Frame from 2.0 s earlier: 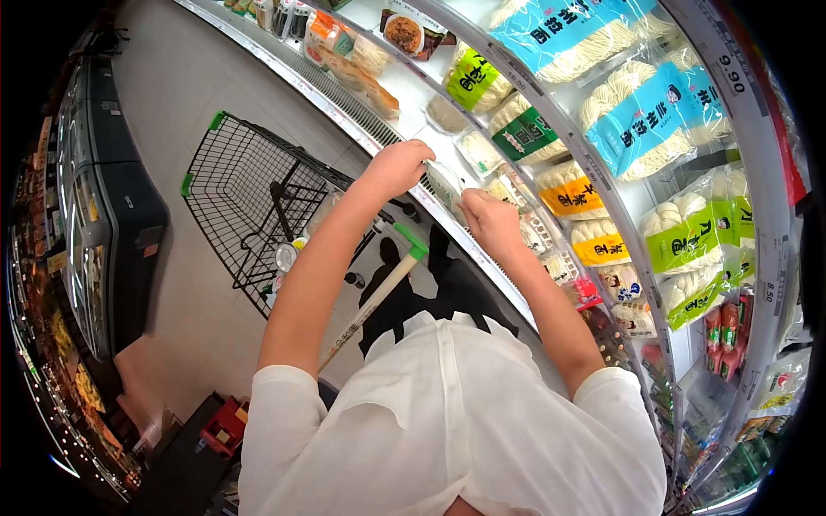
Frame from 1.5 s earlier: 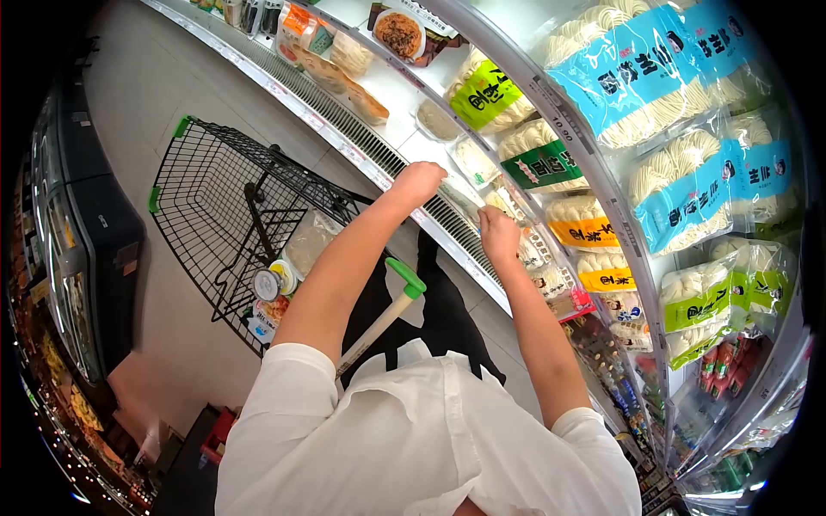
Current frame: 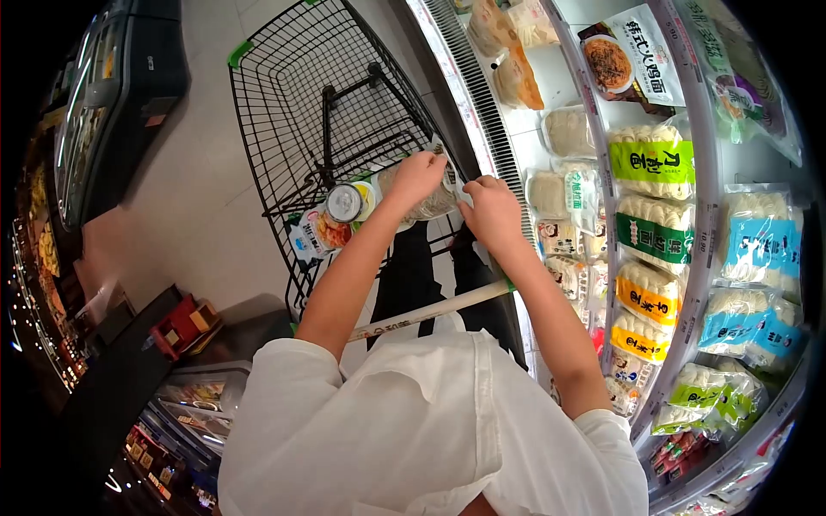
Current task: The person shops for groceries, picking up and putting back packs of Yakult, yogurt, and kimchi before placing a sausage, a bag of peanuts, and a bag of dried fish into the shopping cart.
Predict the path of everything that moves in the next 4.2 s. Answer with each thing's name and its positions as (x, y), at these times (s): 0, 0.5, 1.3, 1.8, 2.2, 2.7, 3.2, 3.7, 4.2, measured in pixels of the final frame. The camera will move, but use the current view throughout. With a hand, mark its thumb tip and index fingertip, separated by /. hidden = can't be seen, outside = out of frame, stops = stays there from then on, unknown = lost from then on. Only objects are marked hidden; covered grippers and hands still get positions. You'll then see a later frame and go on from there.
shopping cart: (348, 161) (348, 161) (348, 161) (348, 161) (348, 161) (348, 161) (352, 162) (360, 190) (363, 241)
clear pack of greyish buckwheat noodles: (423, 191) (422, 193) (509, 193) (555, 165) (547, 154) (549, 133) stops
left hand: (442, 156)/(438, 172) (443, 170)/(433, 183) (551, 221)/(534, 244) (574, 148)/(561, 157) (566, 131)/(554, 133) (596, 167)/(593, 163) (453, 313)/(438, 300) (465, 352)/(442, 342) (460, 390)/(442, 381)
right hand: (462, 204)/(469, 190) (450, 214)/(467, 203) (537, 274)/(546, 268) (568, 193)/(568, 184) (566, 165)/(564, 170) (571, 152)/(572, 154) (542, 224)/(543, 211) (492, 330)/(519, 302) (484, 379)/(513, 356)

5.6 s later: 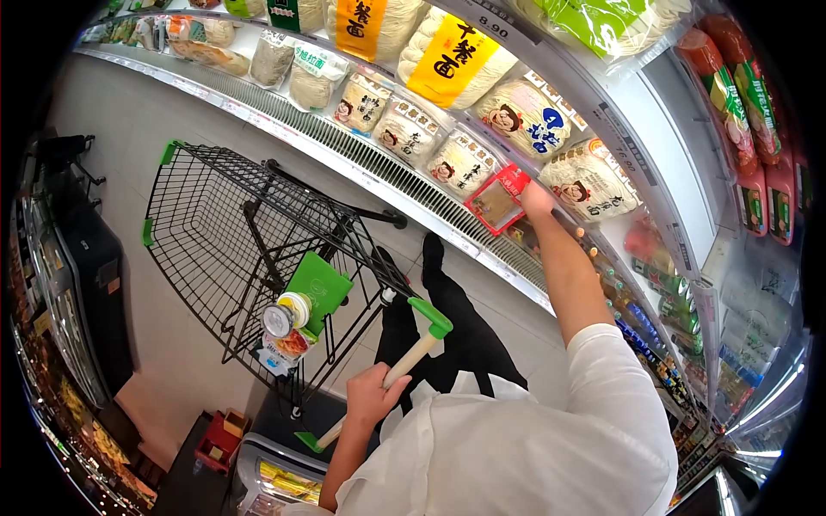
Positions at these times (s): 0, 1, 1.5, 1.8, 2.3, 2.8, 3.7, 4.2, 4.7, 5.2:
shopping cart: (271, 264) (274, 265) (226, 319) stops
red-edged noodle pack: (499, 200) (489, 193) (451, 216) (441, 257) (261, 511) (257, 447) (293, 446) (277, 344) (274, 383) (297, 361)
white noodle pack with cartoon face: (462, 164) (462, 164) (447, 184) (440, 219) (296, 382) (270, 350) (314, 302) (303, 320) (293, 339) (293, 339)
left hand: (409, 377)/(385, 383) (407, 389)/(390, 389) (418, 205)/(435, 169) (418, 204)/(425, 203) (241, 355)/(242, 338) (254, 338)/(263, 327) (313, 304)/(309, 283) (288, 318)/(297, 302) (324, 332)/(297, 316) (330, 302)/(309, 285)
right hand: (527, 179)/(534, 177) (490, 157)/(498, 152) (459, 198)/(470, 203) (458, 225)/(475, 231) (322, 415)/(357, 427) (270, 380)/(293, 379) (343, 374)/(354, 362) (301, 272)/(318, 266) (331, 312)/(325, 298) (356, 322)/(351, 321)

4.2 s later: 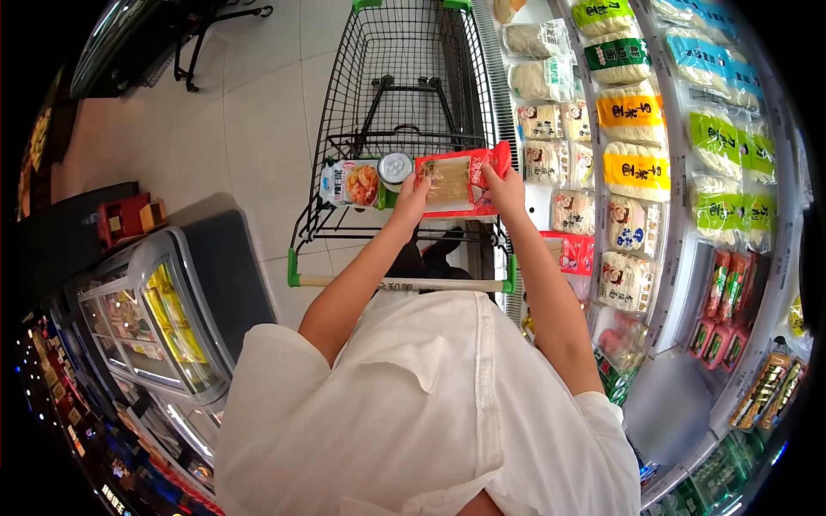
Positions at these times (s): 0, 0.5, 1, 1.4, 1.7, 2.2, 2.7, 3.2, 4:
shopping cart: (405, 129) (405, 129) (405, 129) (416, 143) (413, 140) (408, 114) (376, 74) (336, 8) outside
red-edged noodle pack: (458, 182) (484, 198) (467, 205) (495, 217) stops
left hand: (426, 177)/(432, 176) (457, 209)/(438, 183) (456, 199)/(445, 176) (432, 213)/(425, 194) (353, 255)/(343, 265) (372, 251)/(348, 257) (335, 233)/(324, 230) (310, 150)/(305, 149) (307, 16)/(303, 22)
right hand: (482, 166)/(486, 174) (503, 203)/(502, 194) (472, 225)/(465, 222) (494, 274)/(506, 256) (466, 279)/(486, 279) (482, 249)/(495, 238) (472, 207)/(482, 199) (450, 114)/(469, 106) outside

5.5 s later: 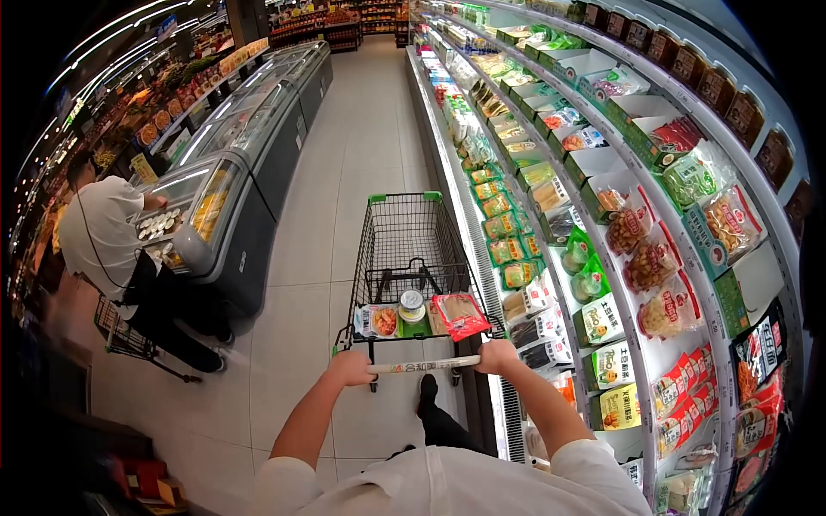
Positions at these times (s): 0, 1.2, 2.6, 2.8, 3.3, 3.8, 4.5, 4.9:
shopping cart: (410, 277) (403, 176) (400, 153) stops
black and white kimchi pouch: (377, 321) (377, 321) (381, 139) (379, 154) (379, 168) (380, 168) (381, 133) (401, 95)
green and white kimchi pouch: hidden hidden hidden hidden hidden hidden (367, 111) (411, 83)
left hand: (372, 376)/(365, 373) (368, 197)/(363, 198) (384, 126)/(385, 131) (376, 143)/(377, 146) (374, 152)/(376, 159) (373, 155)/(375, 158) (373, 117)/(375, 126) (396, 84)/(398, 88)
right hand: (472, 366)/(485, 361) (442, 192)/(449, 193) (416, 124)/(417, 125) (393, 132)/(390, 132) (385, 156)/(383, 150) (388, 155)/(384, 150) (388, 115)/(391, 110) (407, 86)/(410, 90)

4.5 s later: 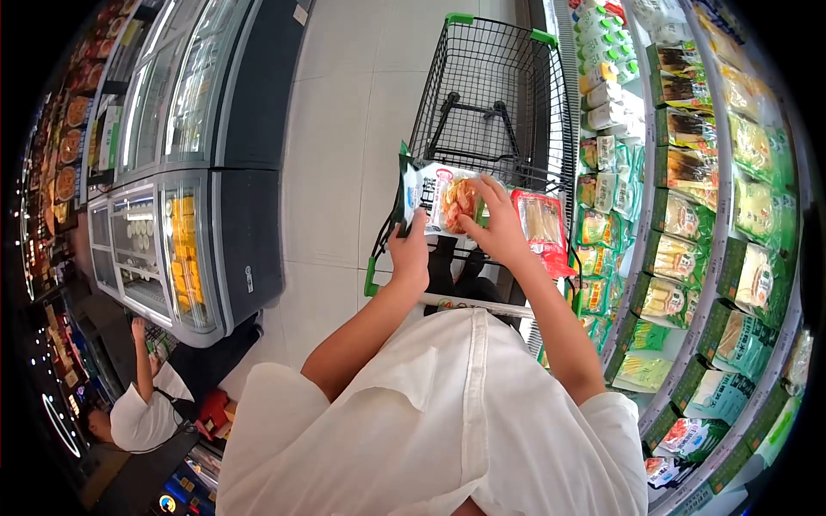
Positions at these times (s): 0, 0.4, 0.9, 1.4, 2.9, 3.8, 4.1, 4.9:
black and white kimchi pouch: (441, 201) (543, 227) (635, 360) (604, 421) (651, 470) stops
green and white kimchi pouch: (405, 157) (574, 181) (684, 328) (645, 418) (671, 453) (676, 442) stops
left hand: (419, 210)/(423, 217) (519, 191)/(519, 189) (657, 304)/(650, 296) (647, 396)/(634, 401) (676, 456)/(687, 446) (667, 448)/(692, 443) (660, 446)/(686, 444) (588, 443)/(606, 436)
right hand: (464, 220)/(477, 181) (549, 265)/(556, 229) (639, 383)/(642, 361) (606, 434)/(609, 416) (655, 479)/(663, 486) (651, 463)/(664, 471) (603, 444)/(618, 454) outside

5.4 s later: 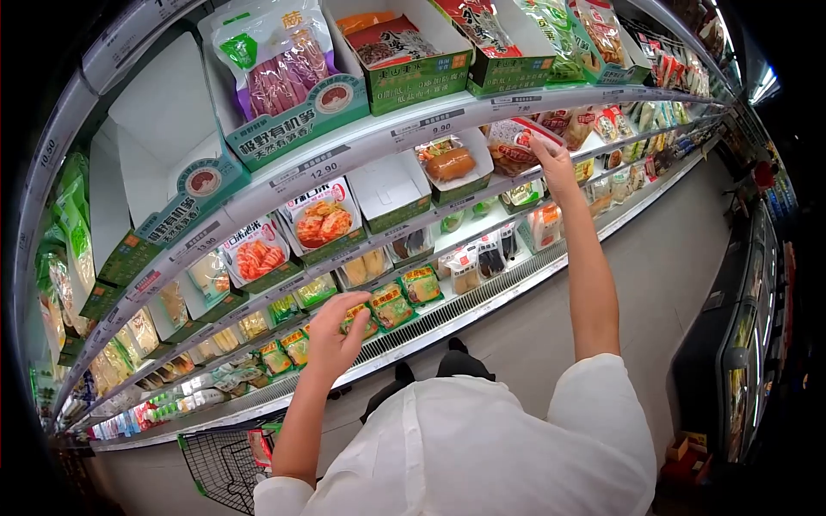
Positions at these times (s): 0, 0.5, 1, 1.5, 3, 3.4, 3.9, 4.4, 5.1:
red and clear bag of peanuts: (519, 146) (521, 164) (562, 162) (417, 345) (269, 515) (267, 513) outside outside outside
sausage in clear wrapper: (447, 159) (458, 158) (487, 140) (351, 440) outside (296, 497) outside outside (278, 506)
left hand: (366, 313)/(365, 296) (446, 133)/(437, 135) (471, 156)/(472, 144) (341, 453)/(332, 450) outside (297, 506)/(302, 502) outside outside outside/(283, 513)
right hand: (532, 140)/(523, 135) (537, 180)/(528, 178) (591, 163)/(571, 150) (433, 315)/(422, 314) (263, 512)/(267, 508) (263, 507)/(265, 502) (266, 512)/(268, 508) (296, 514)/(294, 513) (301, 515)/(300, 513)

